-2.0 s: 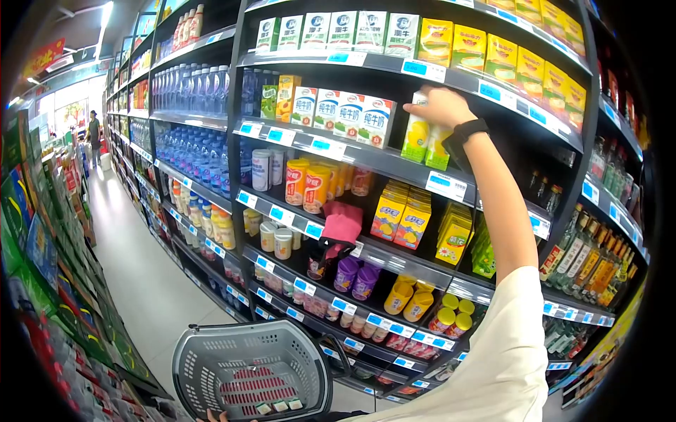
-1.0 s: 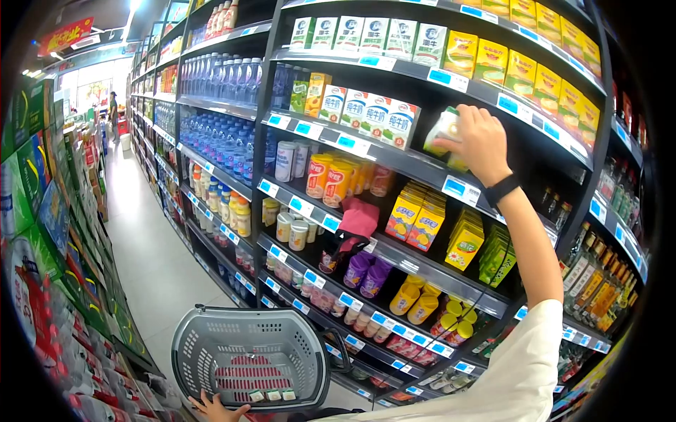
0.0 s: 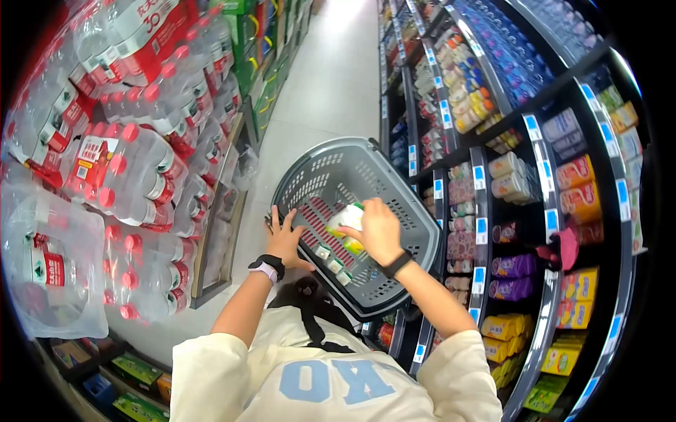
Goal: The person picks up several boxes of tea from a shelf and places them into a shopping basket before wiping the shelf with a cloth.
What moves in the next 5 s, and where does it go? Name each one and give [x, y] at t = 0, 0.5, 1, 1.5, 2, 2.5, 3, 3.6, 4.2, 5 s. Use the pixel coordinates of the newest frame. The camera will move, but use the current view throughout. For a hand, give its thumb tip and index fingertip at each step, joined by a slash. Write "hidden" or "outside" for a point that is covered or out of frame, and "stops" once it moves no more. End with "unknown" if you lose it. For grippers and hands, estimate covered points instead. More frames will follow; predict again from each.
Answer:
pair of yellow-green drink cartons: [348, 227] [306, 228] [311, 235] stops
pair of white milk cartons: hidden hidden hidden hidden hidden hidden hidden [638, 206] [380, 232] [344, 254]
right hand: [341, 228]/[366, 208] [301, 229]/[311, 213] [312, 241]/[317, 227] [502, 202]/[511, 182] unknown

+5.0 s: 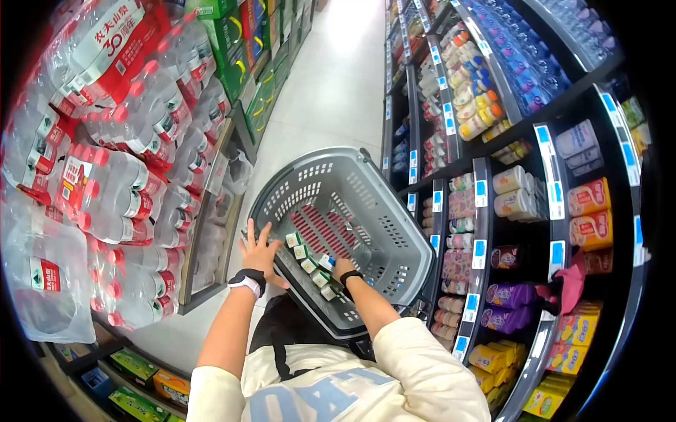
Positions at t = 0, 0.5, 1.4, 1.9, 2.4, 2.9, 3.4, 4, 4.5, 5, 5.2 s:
pair of white milk cartons: hidden hidden hidden hidden [515, 244] [333, 234] [311, 232] [310, 232] [314, 239] stops
right hand: [334, 266]/[339, 259] [439, 231]/[443, 226] unknown

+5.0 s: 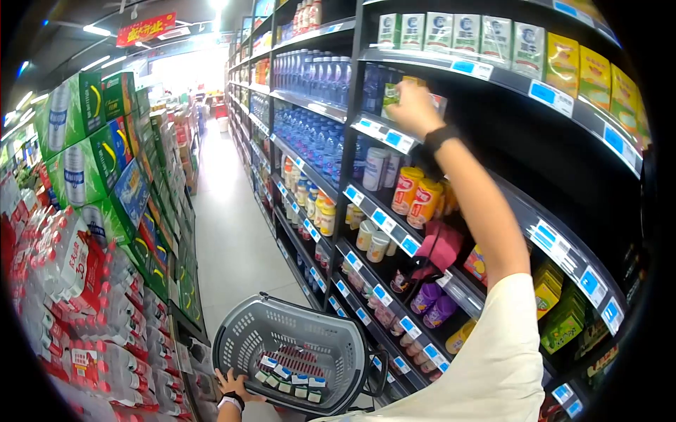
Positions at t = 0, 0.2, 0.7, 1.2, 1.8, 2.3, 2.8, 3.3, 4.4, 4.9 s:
orange drink carton and white milk carton: [431, 102] [431, 102] [417, 108] [407, 94] [346, 122] [277, 325] [260, 348] [256, 368] [252, 363] [252, 363]
left hand: [266, 398]/[246, 380] [265, 397]/[245, 378] [264, 397]/[247, 377] [263, 398]/[245, 375] [263, 397]/[244, 374] [262, 398]/[236, 371] [260, 399]/[237, 371] [258, 398]/[237, 370] [263, 396]/[240, 372] [263, 396]/[242, 374]
right hand: [391, 107]/[398, 92] [411, 96]/[421, 84] [410, 97]/[421, 88] [405, 93]/[414, 80] [349, 127]/[355, 104] [272, 320]/[273, 306] [263, 349]/[259, 340] [255, 364]/[245, 362] [288, 233]/[274, 210] [390, 84]/[398, 82]

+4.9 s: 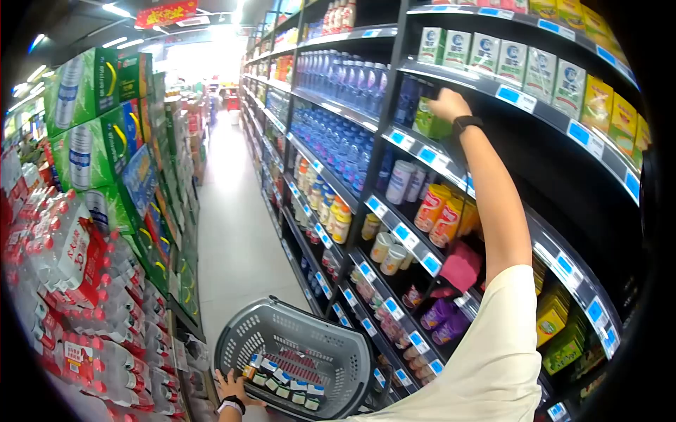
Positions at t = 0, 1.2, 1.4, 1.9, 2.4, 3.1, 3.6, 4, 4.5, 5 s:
pair of green tea cartons: [428, 118] [421, 114] [422, 112] [415, 97] [358, 164] [294, 359] [294, 364] stops
right hand: [430, 100]/[437, 98] [425, 112]/[432, 89] [425, 111]/[433, 89] [417, 99]/[425, 82] [353, 171]/[363, 149] [287, 362]/[288, 346] [292, 375]/[291, 358] [299, 369]/[302, 365] [340, 254]/[343, 249] [438, 102]/[443, 103]

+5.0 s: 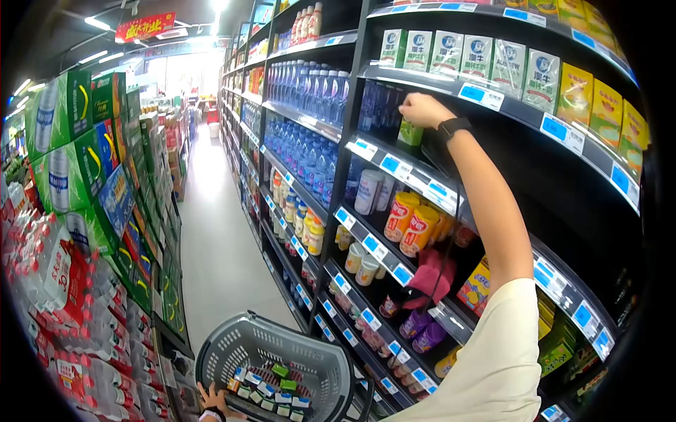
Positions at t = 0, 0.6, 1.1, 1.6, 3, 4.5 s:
green tea carton: [411, 132] [412, 127] [407, 126] [392, 118] [263, 366] [286, 374]
right hand: [399, 107]/[405, 107] [412, 121]/[417, 103] [409, 118]/[410, 108] [388, 105]/[385, 95] [259, 371]/[264, 363] [420, 275]/[428, 261]

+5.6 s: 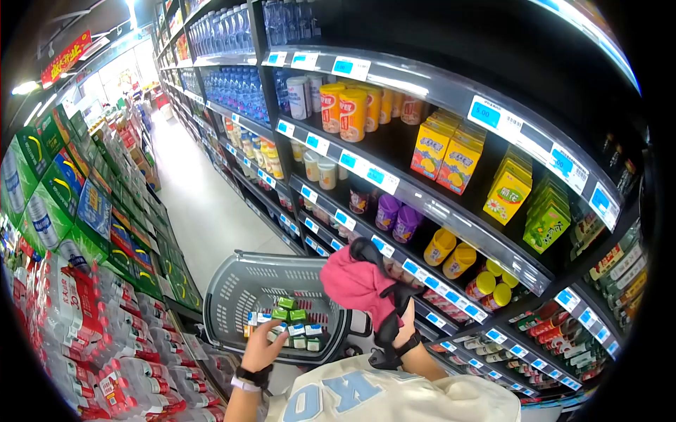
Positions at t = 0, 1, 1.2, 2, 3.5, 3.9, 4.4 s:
pink and black cloth: [361, 284] [367, 299] [373, 297] [354, 294] [621, 217] [554, 171] [406, 98]
left hand: [286, 333]/[279, 323] [348, 324]/[338, 294] [331, 312]/[336, 300] [384, 337]/[365, 285] [274, 342]/[272, 335] [267, 336]/[260, 336] [269, 339]/[264, 340]
right hand: [395, 291]/[384, 279] [355, 306]/[361, 274] [378, 298]/[382, 274] [360, 320]/[352, 285] [603, 221]/[608, 209] [558, 142]/[576, 132] [402, 72]/[425, 44]

